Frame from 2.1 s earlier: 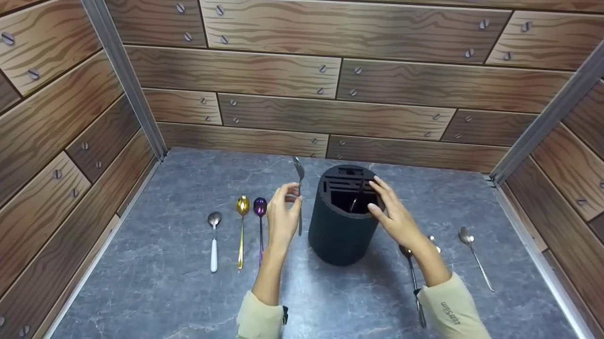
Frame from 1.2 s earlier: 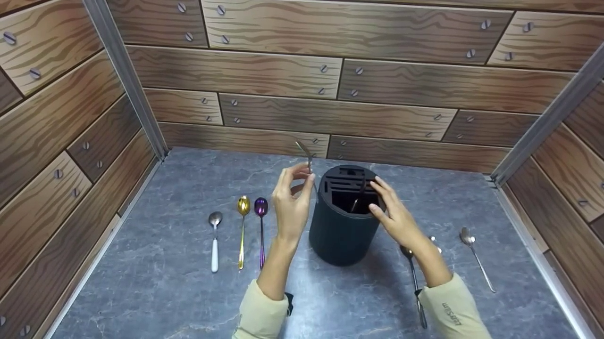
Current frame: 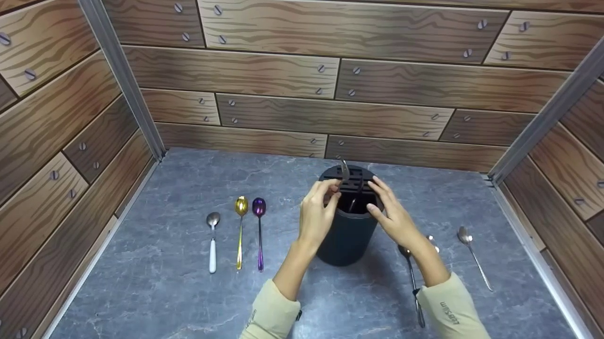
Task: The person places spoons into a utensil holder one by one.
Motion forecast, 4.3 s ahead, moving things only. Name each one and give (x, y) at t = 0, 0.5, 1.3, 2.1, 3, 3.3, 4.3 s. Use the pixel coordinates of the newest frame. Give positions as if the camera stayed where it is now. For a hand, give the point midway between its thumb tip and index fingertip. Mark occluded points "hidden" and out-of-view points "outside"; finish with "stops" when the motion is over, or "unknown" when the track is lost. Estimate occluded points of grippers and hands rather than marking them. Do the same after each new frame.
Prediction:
left hand: (348, 193) (340, 199) (317, 198) (297, 208) (281, 227) (275, 231) (267, 233)

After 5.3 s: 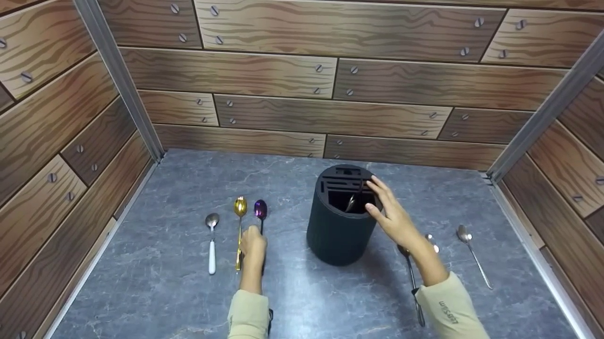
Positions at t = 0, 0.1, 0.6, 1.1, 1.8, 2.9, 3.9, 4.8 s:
purple spoon: (261, 225) (262, 226) (265, 224) (267, 221) (267, 218) (270, 211) (279, 202) (291, 192)
left hand: (270, 239) (270, 239) (273, 238) (274, 233) (274, 229) (280, 221) (289, 211) (301, 200)

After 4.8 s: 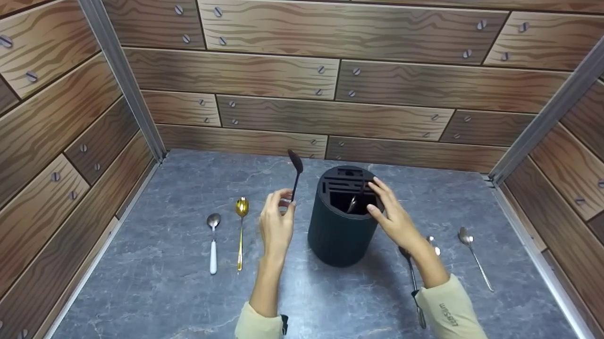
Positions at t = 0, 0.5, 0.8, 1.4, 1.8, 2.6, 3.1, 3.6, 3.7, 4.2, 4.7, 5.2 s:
purple spoon: (293, 192) (302, 187) (311, 181) (326, 172) (340, 176) (345, 178) (329, 184) stops
left hand: (303, 201) (311, 196) (319, 191) (334, 179) (347, 184) (349, 194) (338, 197) (330, 198) (328, 198) (315, 202) (303, 206) (288, 210)

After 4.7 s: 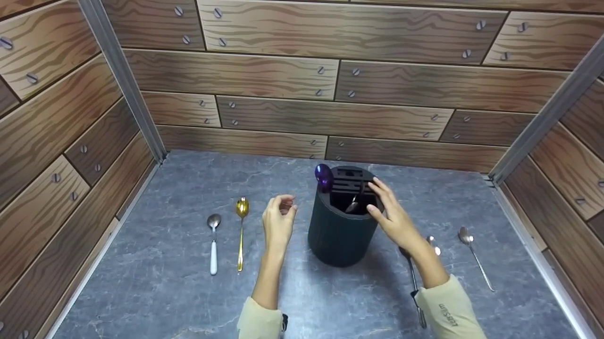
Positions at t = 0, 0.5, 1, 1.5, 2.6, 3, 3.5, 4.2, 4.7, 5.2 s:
gold spoon: (242, 233) (242, 233) (242, 233) (242, 233) (241, 229) (241, 225) (241, 224) (246, 226) (249, 220) (251, 213)
left hand: (303, 206) (288, 210) (277, 215) (268, 220) (251, 240) (251, 235) (250, 234) (254, 236) (257, 230) (260, 225)

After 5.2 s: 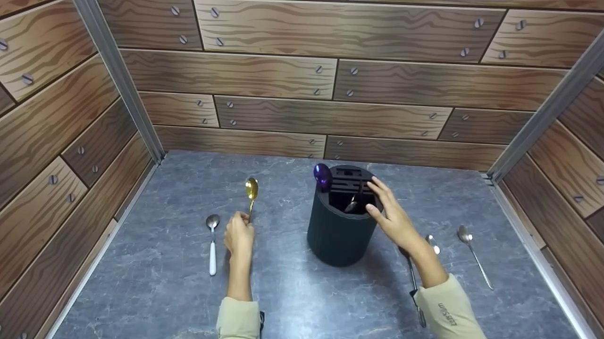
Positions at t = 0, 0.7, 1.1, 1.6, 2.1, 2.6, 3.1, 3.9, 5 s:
gold spoon: (250, 214) (253, 206) (255, 202) (262, 197) (274, 188) (289, 181) (313, 174) (333, 160) (349, 198)
left hand: (259, 225) (264, 217) (266, 213) (273, 208) (284, 201) (298, 195) (320, 189) (341, 173) (342, 195)

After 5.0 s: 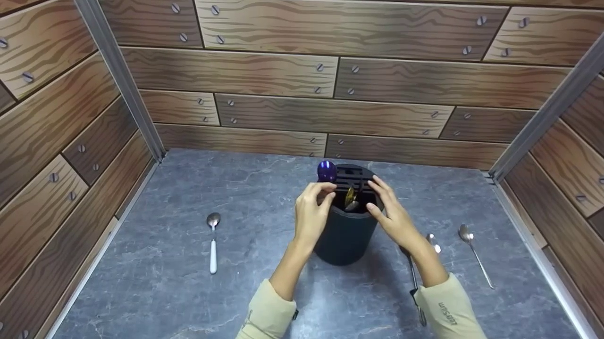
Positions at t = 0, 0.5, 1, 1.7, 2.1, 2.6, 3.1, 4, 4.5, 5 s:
left hand: (343, 194) (335, 194) (322, 193) (308, 194) (301, 197) (284, 203) (267, 208) (240, 225) (226, 238) (224, 243)

